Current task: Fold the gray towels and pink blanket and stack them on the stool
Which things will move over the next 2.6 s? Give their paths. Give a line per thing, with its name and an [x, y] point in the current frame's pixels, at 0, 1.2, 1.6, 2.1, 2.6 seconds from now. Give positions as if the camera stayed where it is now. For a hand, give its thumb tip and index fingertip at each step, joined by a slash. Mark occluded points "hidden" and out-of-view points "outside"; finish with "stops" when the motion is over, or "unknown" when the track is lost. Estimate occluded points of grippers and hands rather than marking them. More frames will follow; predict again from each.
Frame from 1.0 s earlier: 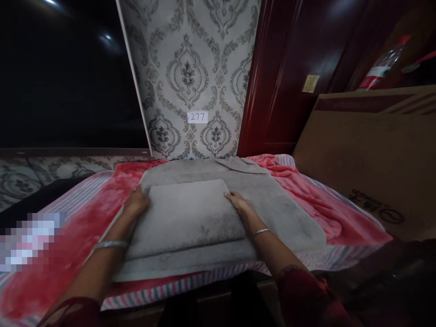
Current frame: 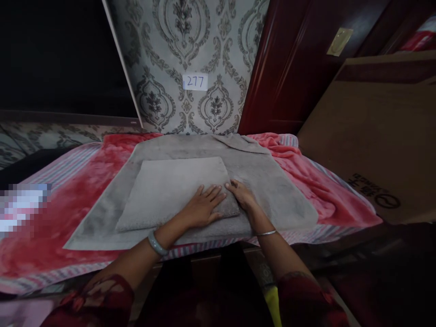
small folded gray towel: [181, 191] [182, 192] [182, 191] [209, 199] [210, 198]
left hand: [223, 217]/[227, 197] [142, 184]/[139, 184] [143, 183]/[141, 184] [162, 173]/[162, 176] [177, 168]/[172, 167]
right hand: [224, 185]/[221, 182] [223, 185]/[221, 187] [218, 181]/[219, 184] [247, 181]/[248, 182] [246, 182]/[245, 184]

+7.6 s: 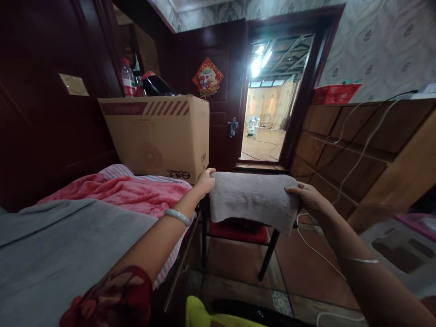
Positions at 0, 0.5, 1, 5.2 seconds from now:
large gray towel with embroidery: [58, 254] [58, 254] [58, 254] outside
left hand: [213, 183]/[217, 171] [213, 182]/[216, 172] [228, 194]/[227, 175] unknown
right hand: [283, 190]/[283, 187] [284, 184]/[292, 176] [266, 197]/[266, 176] [87, 216]/[98, 209]

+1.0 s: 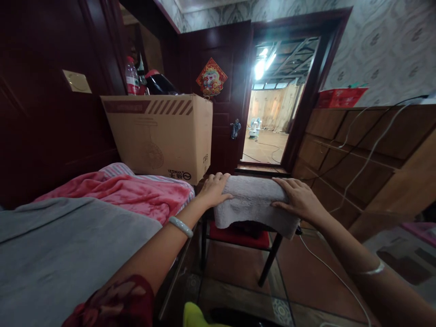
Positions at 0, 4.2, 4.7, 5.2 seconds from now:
large gray towel with embroidery: [61, 253] outside outside outside
right hand: [271, 201]/[271, 178] [85, 214]/[96, 207] [93, 207]/[98, 208] [69, 223]/[76, 211]

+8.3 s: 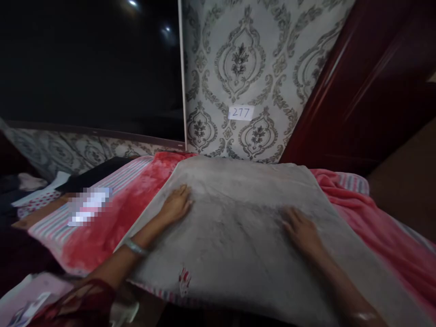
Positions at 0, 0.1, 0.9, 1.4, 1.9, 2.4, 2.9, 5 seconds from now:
left hand: [189, 202]/[190, 189] [213, 191]/[213, 180] unknown
right hand: [276, 215]/[274, 204] [251, 199]/[250, 189] [306, 195]/[306, 190] [271, 220]/[271, 208] [379, 278]/[382, 272] [247, 260]/[246, 239] unknown

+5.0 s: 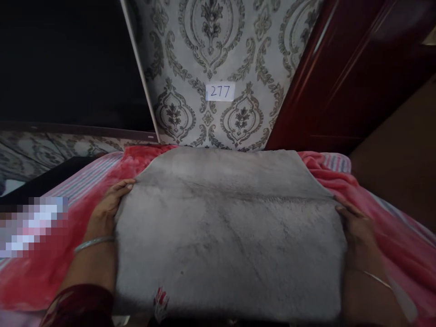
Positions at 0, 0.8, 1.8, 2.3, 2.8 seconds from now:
large gray towel with embroidery: [230, 204] [222, 201] [223, 204] [222, 306] outside
right hand: [334, 204]/[335, 197] [318, 201]/[315, 193] [305, 201]/[299, 201] outside unknown

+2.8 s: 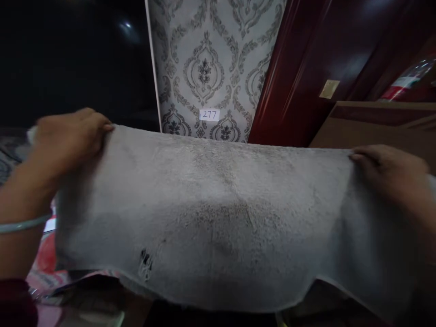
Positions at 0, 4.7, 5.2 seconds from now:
large gray towel with embroidery: [221, 213] [216, 208] [220, 202]
left hand: [110, 125]/[108, 127] [155, 172]/[152, 175] [141, 189]/[135, 185]
right hand: [353, 153]/[340, 155] [276, 181]/[277, 183] unknown

